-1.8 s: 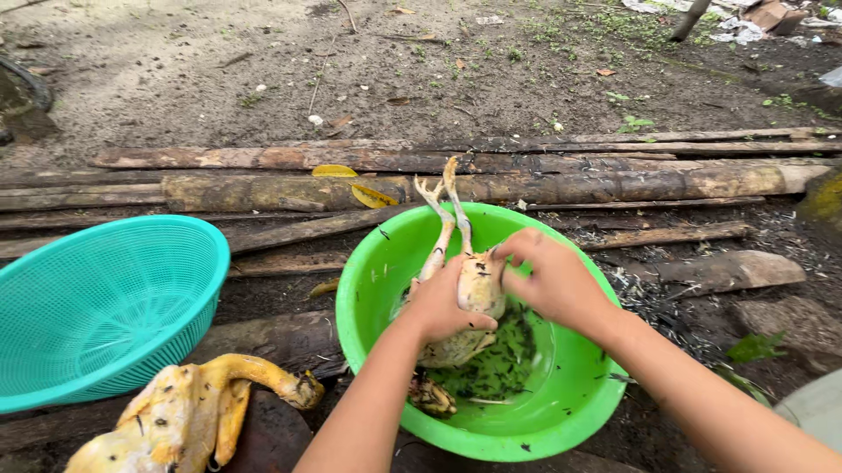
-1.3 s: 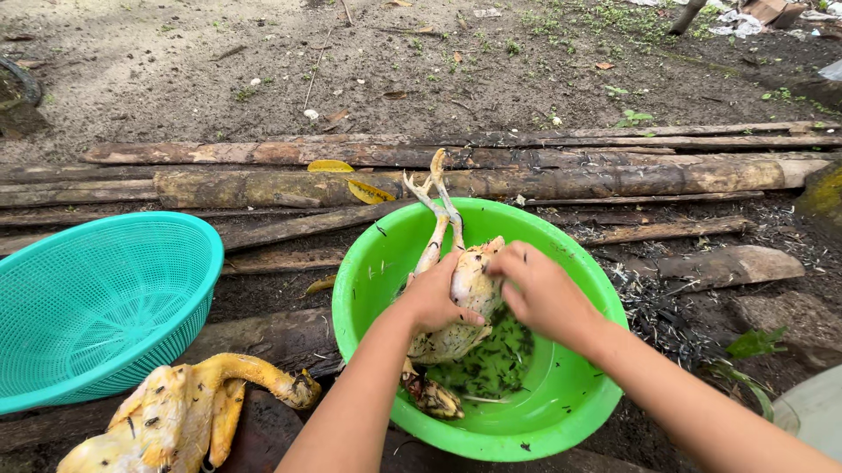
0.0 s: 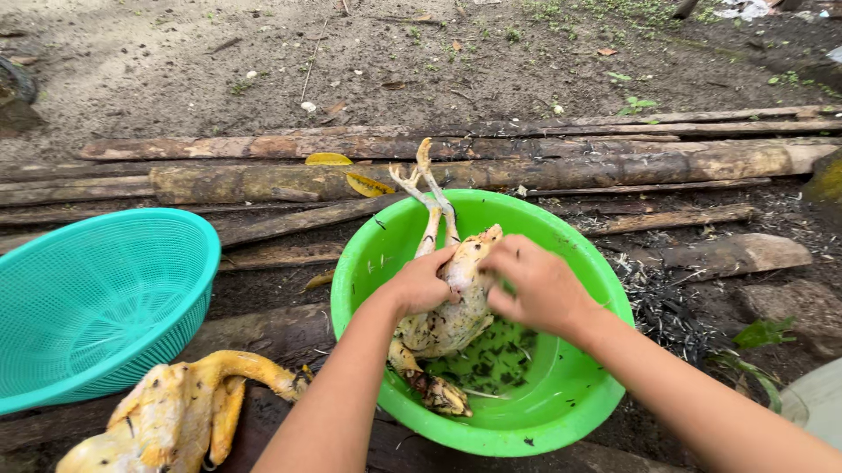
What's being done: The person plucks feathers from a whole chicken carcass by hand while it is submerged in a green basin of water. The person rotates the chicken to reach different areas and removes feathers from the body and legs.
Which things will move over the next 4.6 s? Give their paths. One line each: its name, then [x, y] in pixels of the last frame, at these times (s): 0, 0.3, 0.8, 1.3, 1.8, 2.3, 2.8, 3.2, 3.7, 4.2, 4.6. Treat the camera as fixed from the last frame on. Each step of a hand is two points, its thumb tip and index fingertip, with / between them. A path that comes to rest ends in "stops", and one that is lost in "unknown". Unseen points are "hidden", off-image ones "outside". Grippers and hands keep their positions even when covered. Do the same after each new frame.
pale plucked chicken carcass: [451, 302] [454, 306] [457, 304] [465, 306] [469, 302] [462, 305] [459, 308] [477, 290] [466, 296] [500, 342] [482, 351]
left hand: [459, 303]/[464, 248] [464, 305]/[462, 251] [468, 304]/[460, 252] [449, 300]/[483, 253] [460, 303]/[475, 277] [457, 299]/[470, 252] [457, 297]/[471, 253] [472, 292]/[438, 274] [456, 242]/[443, 259] [433, 238]/[451, 264] [435, 269]/[441, 291]
right hand: [490, 288]/[484, 269] [487, 284]/[490, 270] [488, 279]/[491, 270] [489, 278]/[487, 266] [509, 275]/[518, 271] [480, 311]/[474, 304] [480, 310]/[473, 313] [489, 326]/[484, 317] [487, 300]/[483, 300] [499, 265]/[513, 259] [508, 338]/[491, 307]

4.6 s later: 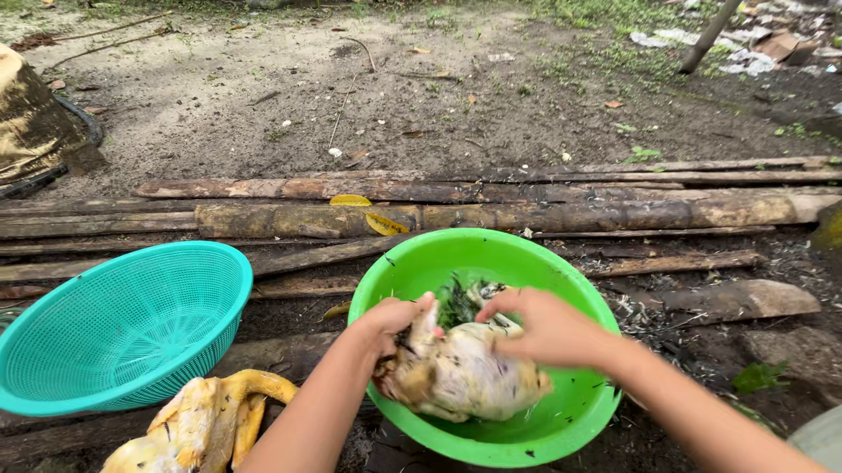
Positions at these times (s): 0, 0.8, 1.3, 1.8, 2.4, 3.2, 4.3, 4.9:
pale plucked chicken carcass: [474, 371] [454, 365] [459, 367] [472, 371] [465, 342] [466, 350] [463, 370] [454, 366]
left hand: [433, 293]/[439, 314] [442, 298]/[440, 322] [427, 336]/[422, 298] [424, 408]/[412, 325] [398, 289]/[394, 302] [411, 293]/[403, 301] [437, 303]/[432, 312] [434, 313]/[428, 322]
right hand: [494, 356]/[481, 328] [469, 415]/[476, 320] [473, 415]/[475, 320] [450, 362]/[475, 321] [494, 319]/[479, 307] [486, 323]/[490, 320] [467, 319]/[469, 332] [455, 346]/[465, 345]

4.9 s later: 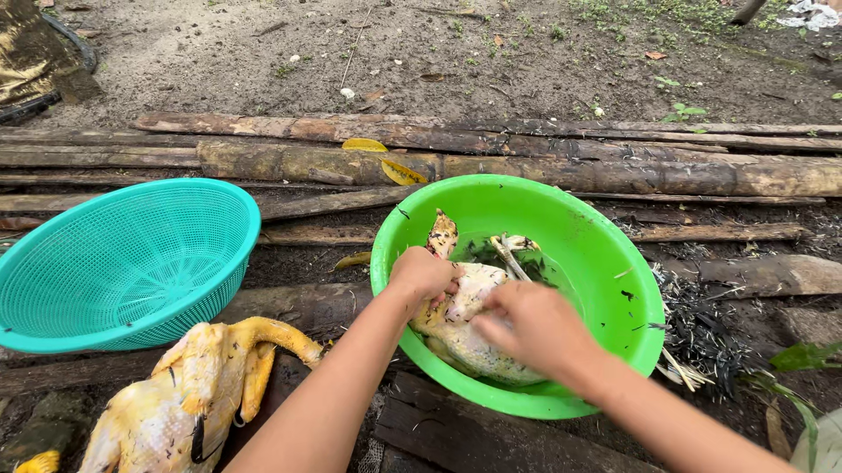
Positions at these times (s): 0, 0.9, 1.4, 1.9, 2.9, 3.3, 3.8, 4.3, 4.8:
pale plucked chicken carcass: [479, 328] [477, 333] [474, 333] [485, 334] [484, 335] [482, 333] [491, 333] stops
left hand: [458, 274]/[451, 282] [477, 283]/[467, 289] [476, 282]/[450, 279] [478, 280]/[452, 277] [471, 281]/[458, 278] [477, 284]/[456, 284] [475, 285]/[471, 270] [474, 291]/[473, 274] [477, 294]/[475, 276]
right hand: [484, 308]/[494, 307] [477, 313]/[486, 311] [479, 311]/[482, 304] [497, 286]/[496, 295] [486, 297]/[484, 300] [490, 290]/[496, 284] [506, 281]/[502, 272] [510, 264]/[502, 266] [497, 268]/[501, 260]

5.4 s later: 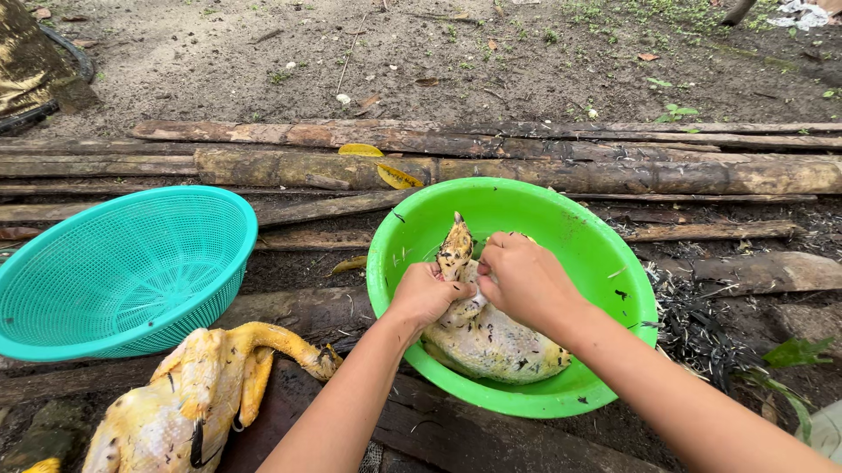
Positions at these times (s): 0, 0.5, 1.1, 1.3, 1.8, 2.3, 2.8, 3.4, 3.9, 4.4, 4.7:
pale plucked chicken carcass: [492, 336] [489, 336] [490, 332] [490, 329] [493, 336] [492, 333] [489, 334] [491, 337] [486, 339] [480, 337] [473, 337]
left hand: [474, 293]/[471, 283] [470, 291]/[466, 279] [467, 269]/[465, 258] [468, 266]/[466, 252] [490, 297]/[487, 264] [484, 296]/[484, 270] [468, 289]/[466, 273] [482, 290]/[480, 277] [445, 299]/[457, 286] [445, 283]/[446, 281] [448, 297]/[444, 273]
right hand: [486, 279]/[493, 274] [502, 255]/[500, 273] [488, 274]/[486, 257] [501, 261]/[500, 267] [499, 249]/[504, 260] [542, 206]/[539, 228] [475, 268]/[472, 254] [520, 223]/[515, 238] [463, 309]/[461, 286] [483, 276]/[475, 274] [470, 325]/[464, 314]

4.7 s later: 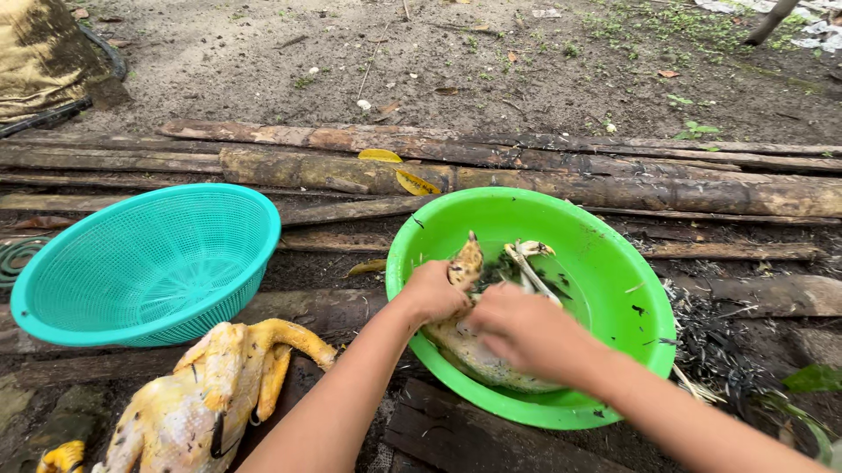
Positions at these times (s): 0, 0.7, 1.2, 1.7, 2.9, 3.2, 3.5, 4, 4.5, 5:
left hand: [465, 305]/[461, 281] [455, 295]/[460, 288] [420, 269]/[432, 239] [414, 273]/[431, 232] [392, 299]/[398, 286] [392, 308]/[397, 292] [392, 308]/[401, 292] [388, 306]/[396, 292] [381, 328]/[394, 306] [379, 327]/[394, 303]
right hand: [488, 334]/[482, 323] [476, 331]/[470, 323] [452, 313]/[457, 315] [438, 305]/[438, 299] [424, 299]/[430, 300] [414, 299]/[413, 292] [421, 278]/[420, 283] [411, 294]/[422, 296] [443, 288]/[446, 297] [451, 289]/[449, 300]

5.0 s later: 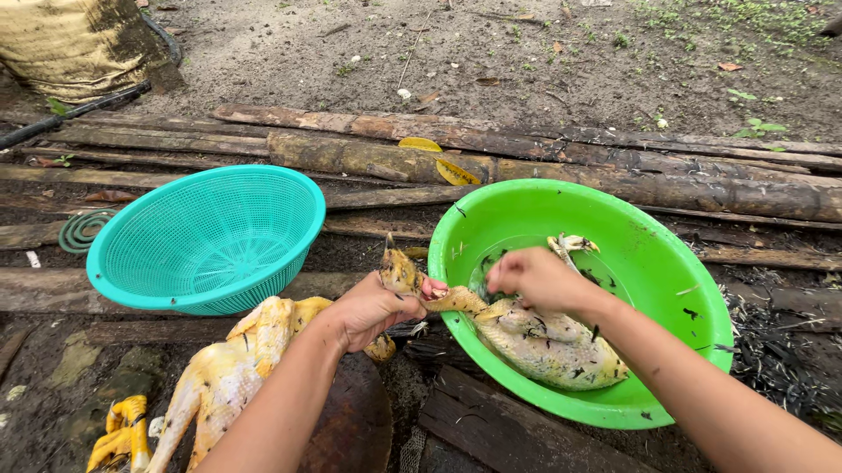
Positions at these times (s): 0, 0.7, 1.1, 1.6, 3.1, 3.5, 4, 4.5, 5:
left hand: [421, 313]/[436, 291] [476, 232]/[466, 261] [517, 265]/[529, 264] [525, 305]/[530, 283] [524, 271]/[532, 286] [528, 275]/[529, 292] [521, 270]/[526, 290] [516, 266]/[523, 289] [511, 262]/[523, 282]
right hand: [493, 281]/[490, 291] [494, 283]/[494, 288] [522, 283]/[515, 276] [550, 288]/[548, 273] [557, 252]/[554, 255] [540, 267]/[541, 269] [543, 261]/[542, 263] [547, 253]/[541, 259] [554, 251]/[546, 256]

